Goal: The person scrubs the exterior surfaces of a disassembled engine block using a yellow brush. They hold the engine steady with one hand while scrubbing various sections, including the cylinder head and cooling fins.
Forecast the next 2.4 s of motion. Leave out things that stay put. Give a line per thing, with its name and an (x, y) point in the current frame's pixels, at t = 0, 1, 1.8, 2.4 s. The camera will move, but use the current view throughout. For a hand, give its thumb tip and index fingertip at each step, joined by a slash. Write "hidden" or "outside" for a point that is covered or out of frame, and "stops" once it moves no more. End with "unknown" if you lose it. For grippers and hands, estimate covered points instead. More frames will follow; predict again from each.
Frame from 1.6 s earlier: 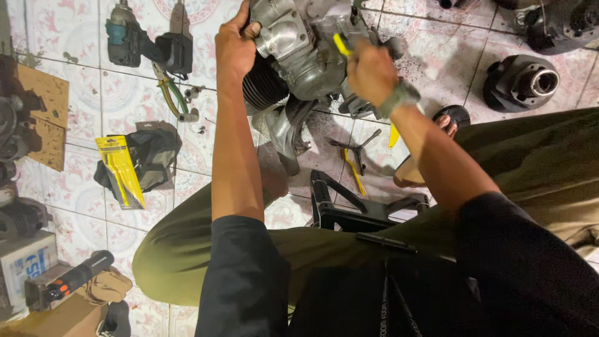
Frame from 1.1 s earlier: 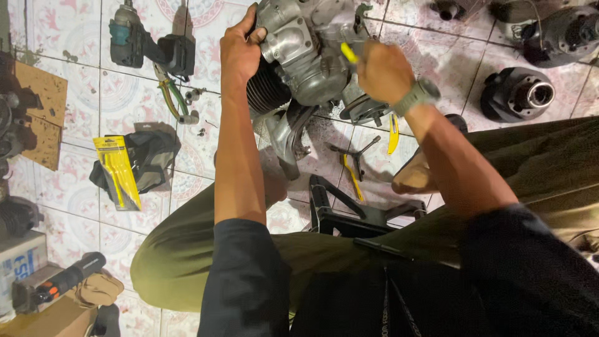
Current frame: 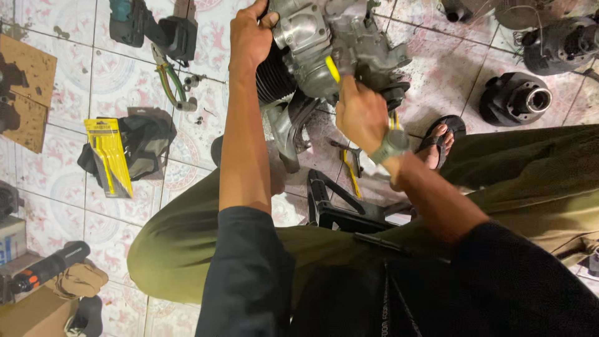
yellow wire brush: (335, 74) (344, 41) (349, 37) (354, 36)
left hand: (272, 15)/outside (274, 19)/(271, 26) stops
right hand: (346, 102)/(345, 89) (353, 40)/(352, 38) (356, 29)/(357, 25) (365, 27)/(362, 26)

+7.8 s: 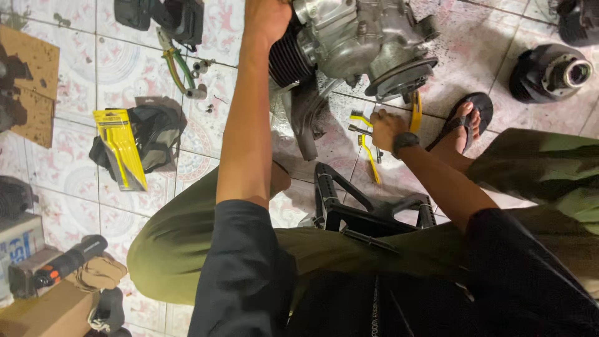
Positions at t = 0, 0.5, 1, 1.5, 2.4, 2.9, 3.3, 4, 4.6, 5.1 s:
yellow utility knife: (416, 112) (417, 105) (454, 79) (367, 57) (341, 55) (342, 52) (343, 55) (336, 54) (337, 57) (341, 59)
right hand: (381, 133)/(376, 122) (412, 111)/(423, 105) (444, 87)/(452, 84) (364, 61)/(368, 50) (344, 63)/(343, 42) (345, 59)/(345, 39) (346, 63)/(344, 41) (344, 63)/(334, 48) (343, 64)/(335, 48) (341, 64)/(338, 51)

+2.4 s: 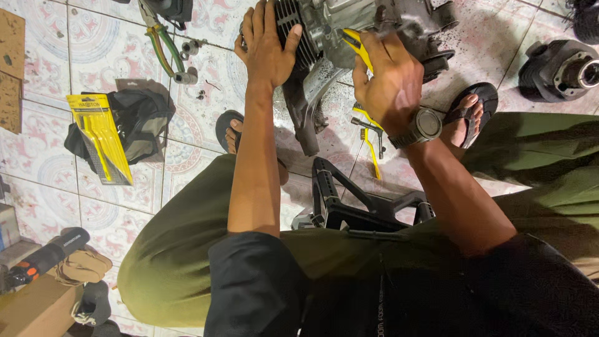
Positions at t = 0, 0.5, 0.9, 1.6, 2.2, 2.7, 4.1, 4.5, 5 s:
metal engine block with cooling fins: (344, 26) (341, 27) (341, 28) (341, 28) (340, 29) (340, 28) (358, 40) (358, 40) (346, 36)
yellow utility knife: (359, 47) (361, 44) (362, 47) (357, 47) (358, 50) (361, 52) (411, 70) (408, 68) (372, 46)
left hand: (297, 26)/outside (297, 26)/outside (297, 27)/outside (297, 27)/outside (297, 28)/outside (297, 27)/outside (345, 73)/(346, 78) (333, 123)/(320, 124) (281, 70)/(285, 25)
right hand: (360, 56)/(362, 32) (363, 52)/(366, 29) (363, 56)/(364, 31) (363, 56)/(354, 39) (362, 58)/(355, 39) (360, 58)/(357, 42) (407, 75)/(409, 52) (403, 71)/(403, 52) (368, 46)/(376, 28)

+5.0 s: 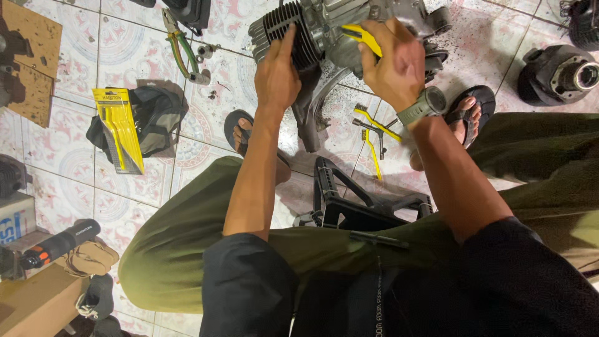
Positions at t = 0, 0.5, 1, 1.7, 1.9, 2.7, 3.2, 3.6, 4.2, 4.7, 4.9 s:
metal engine block with cooling fins: (341, 30) (339, 28) (339, 30) (338, 28) (339, 29) (342, 20) (352, 33) (353, 34) (349, 34) stops
yellow utility knife: (364, 38) (357, 39) (361, 38) (362, 41) (361, 41) (403, 22) (390, 101) (372, 99) (383, 56) (376, 56) (363, 59)
left hand: (285, 68)/(290, 26) (299, 64)/(274, 27) (285, 67)/(276, 27) (282, 65)/(277, 26) (283, 64)/(276, 26) (286, 78)/(274, 27) (277, 68)/(274, 27) (275, 66)/(274, 28) (285, 75)/(275, 27) stops
right hand: (362, 41)/(368, 22) (357, 43)/(359, 25) (362, 43)/(362, 24) (362, 41)/(362, 29) (362, 44)/(361, 31) (406, 26)/(408, 14) (405, 100)/(396, 94) (389, 101)/(381, 96) (385, 65)/(387, 62) (377, 65)/(385, 44) (366, 67)/(368, 45)

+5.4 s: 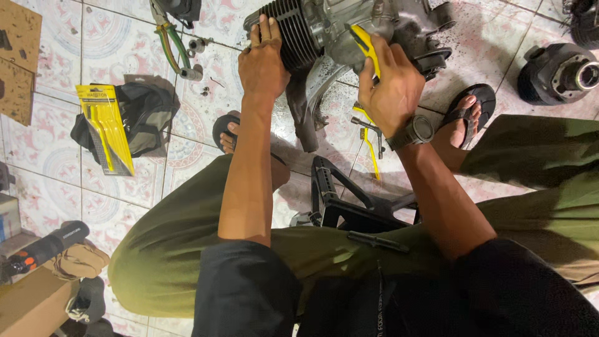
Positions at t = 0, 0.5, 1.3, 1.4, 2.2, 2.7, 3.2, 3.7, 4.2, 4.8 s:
metal engine block with cooling fins: (346, 28) (347, 27) (345, 29) (345, 28) (346, 28) (346, 28) (346, 27) (342, 28) (348, 39) (346, 42)
yellow utility knife: (366, 47) (363, 51) (370, 47) (363, 51) (371, 50) (381, 43) (373, 48) (351, 52) (381, 107) (392, 109)
left hand: (282, 73)/(271, 20) (279, 69)/(272, 20) (279, 71)/(272, 20) (279, 72)/(271, 20) (283, 71)/(271, 20) (286, 73)/(270, 21) (280, 70)/(271, 20) (283, 67)/(272, 22) (273, 25)/(268, 11) (269, 21)/(259, 15)
right hand: (371, 60)/(372, 38) (369, 58)/(366, 38) (377, 55)/(375, 33) (367, 58)/(366, 36) (372, 57)/(369, 35) (381, 46)/(383, 26) (376, 52)/(374, 39) (370, 51)/(362, 33) (391, 117)/(394, 113) (393, 122)/(396, 113)

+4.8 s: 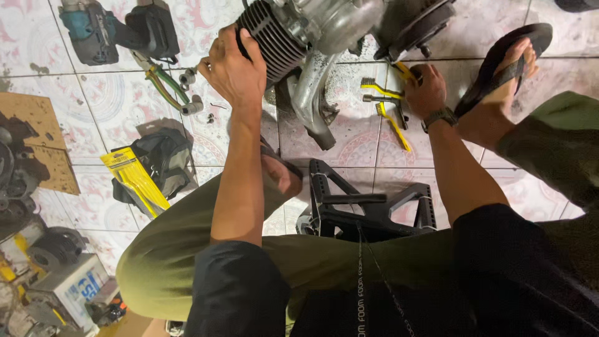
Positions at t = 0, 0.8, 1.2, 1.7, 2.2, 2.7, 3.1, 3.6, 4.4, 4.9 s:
metal engine block with cooling fins: (333, 23) (332, 9) (341, 7) (342, 6) (341, 3) (344, 5) stops
yellow wire brush: (384, 90) (370, 83) (319, 81) (292, 42) (293, 30) (297, 32) (302, 56) (298, 60) (292, 31) (289, 23)
yellow utility knife: (406, 73) (407, 88) stops
left hand: (244, 34)/(233, 29) (268, 61)/(236, 21) (275, 62)/(243, 20) stops
right hand: (411, 81)/(412, 70) (380, 90)/(388, 88) (343, 89)/(334, 79) (312, 52)/(299, 36) (309, 44)/(300, 30) (309, 43)/(303, 29) (309, 66)/(310, 50) (311, 78)/(307, 57) (308, 46)/(300, 28) (308, 36)/(298, 21)

